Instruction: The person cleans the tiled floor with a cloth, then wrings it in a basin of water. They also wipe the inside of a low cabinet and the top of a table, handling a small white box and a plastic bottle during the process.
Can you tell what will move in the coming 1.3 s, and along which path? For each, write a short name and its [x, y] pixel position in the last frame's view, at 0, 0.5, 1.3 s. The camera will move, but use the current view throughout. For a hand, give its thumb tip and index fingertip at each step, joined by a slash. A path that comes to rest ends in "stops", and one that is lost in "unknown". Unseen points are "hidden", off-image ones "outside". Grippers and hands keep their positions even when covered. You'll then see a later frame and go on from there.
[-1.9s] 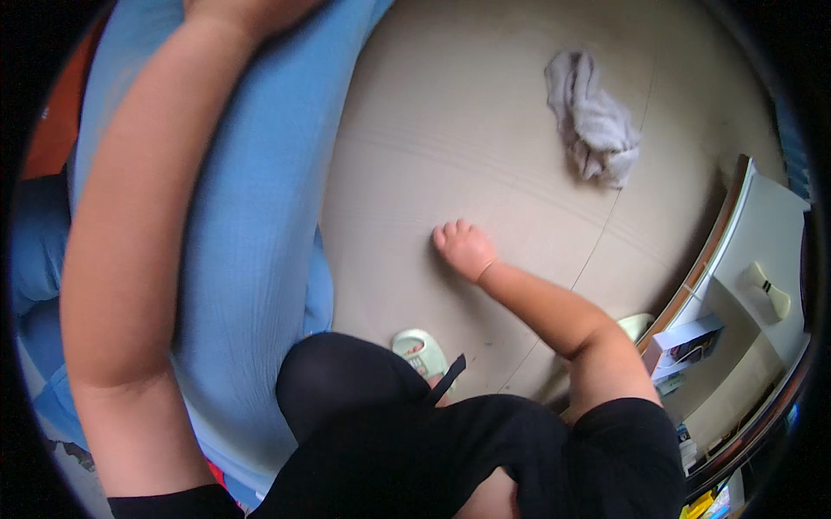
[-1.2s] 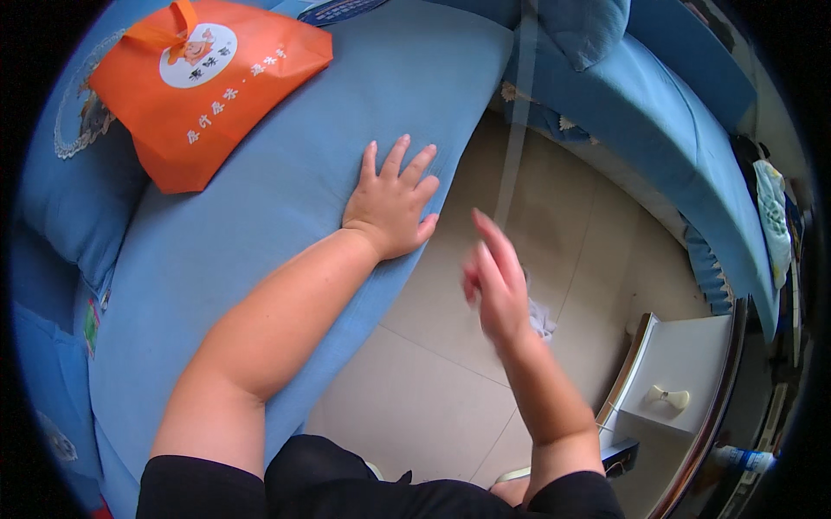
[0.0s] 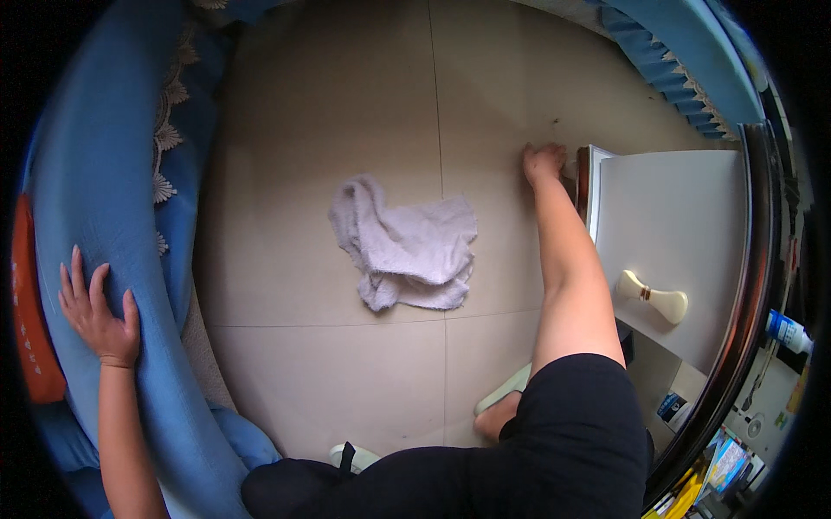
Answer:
right hand: [527, 145]/[553, 143] [526, 133]/[534, 125] [540, 126]/[548, 123]

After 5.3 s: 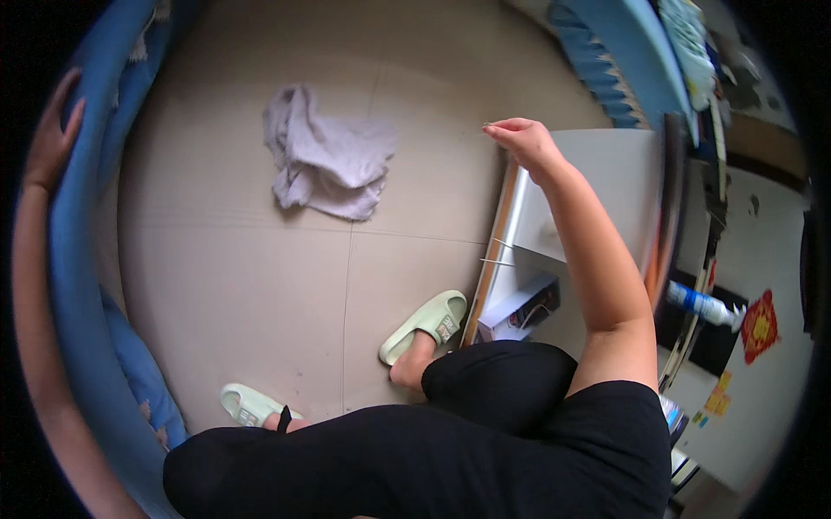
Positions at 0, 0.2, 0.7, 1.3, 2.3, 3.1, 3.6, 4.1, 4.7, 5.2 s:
light lavender cloth: [327, 158] [327, 158] [327, 158] [327, 158] [325, 153] [467, 144] [396, 201] [446, 150] [431, 22] [292, 250]
small thin piece of debris: [486, 127] [585, 132] [740, 451] hidden hidden hidden hidden hidden hidden hidden
right hand: [490, 132]/[492, 136] [594, 141]/[594, 142] [739, 459]/[733, 461] outside [291, 190]/[283, 155] [458, 136]/[481, 135] [431, 157]/[412, 160] [423, 153]/[449, 132] [395, 24]/[415, 7] [298, 287]/[286, 281]

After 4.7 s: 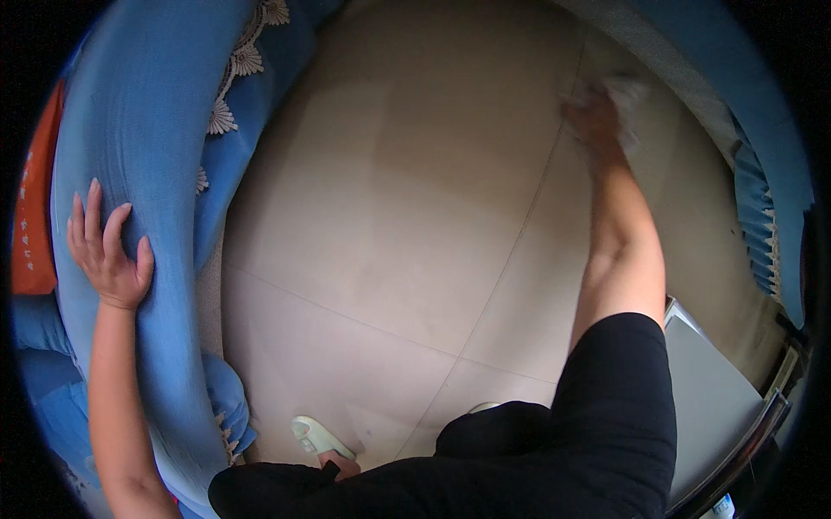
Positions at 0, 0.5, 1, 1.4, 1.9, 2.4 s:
light lavender cloth: [605, 109] [395, 347] [492, 221] [485, 145] [668, 245] [358, 237]
right hand: [564, 105]/[589, 83] [390, 382]/[382, 371] [539, 211]/[580, 196] [477, 155]/[493, 122] [662, 225]/[677, 250] [378, 273]/[362, 249]

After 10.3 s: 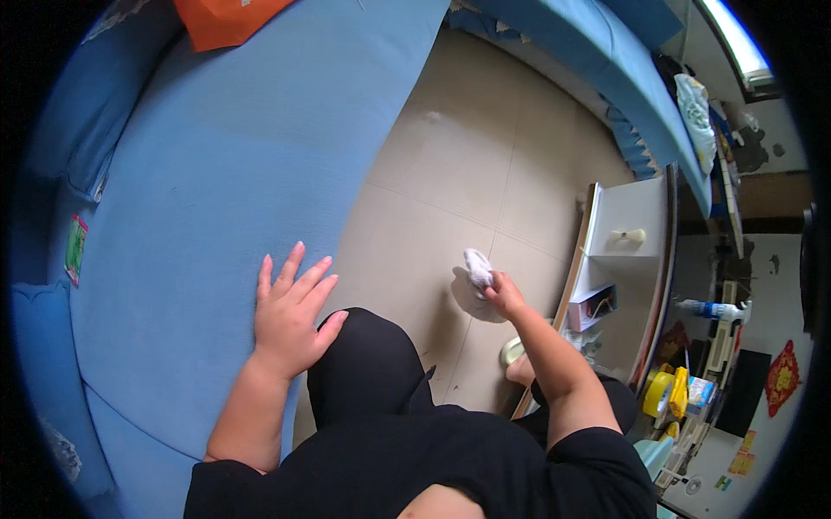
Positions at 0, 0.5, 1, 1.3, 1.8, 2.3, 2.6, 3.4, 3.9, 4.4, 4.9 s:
light lavender cloth: [476, 285] [452, 274] [417, 242] [420, 179] [385, 292] [351, 413] [357, 269] [342, 278] [363, 361] [335, 349] [327, 413]
left hand: [335, 314]/[331, 281] [320, 324]/[317, 286] [263, 412]/[224, 385] [279, 404]/[233, 394] [288, 402]/[239, 403] [286, 396]/[238, 391] [280, 393]/[241, 388] [268, 398]/[236, 392] [275, 385]/[252, 381] [260, 459]/[231, 428] [241, 469]/[217, 453]
right hand: [484, 290]/[485, 273] [447, 283]/[466, 261] [416, 270]/[407, 241] [397, 200]/[404, 175] [263, 334]/[249, 316] [337, 402]/[329, 398] [322, 267]/[317, 252] [308, 288]/[306, 274] [378, 377]/[362, 374] [347, 353]/[338, 339] [253, 391]/[242, 376]

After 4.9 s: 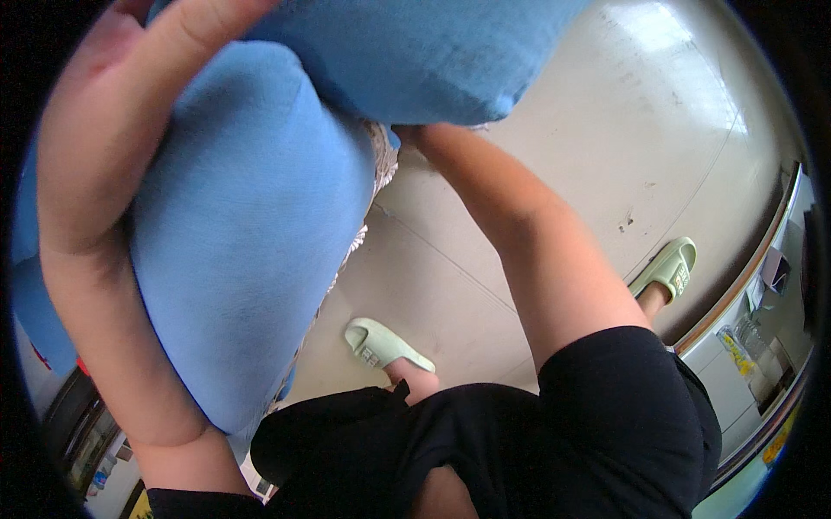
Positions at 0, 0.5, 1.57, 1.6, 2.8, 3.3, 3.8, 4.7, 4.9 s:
light lavender cloth: [485, 205] [421, 289] [532, 162] [532, 164] [531, 247] stops
left hand: [298, 48]/outside [286, 21]/outside [480, 119]/[491, 55] [521, 161]/[526, 118] [436, 203]/[421, 171] [447, 206]/[440, 174] [444, 211]/[440, 177] [482, 185]/[474, 150] [501, 197]/[498, 159]
right hand: [384, 119]/[380, 93] [418, 316]/[398, 301] [466, 173]/[458, 159] [463, 189]/[453, 174] [534, 278]/[512, 248] stops

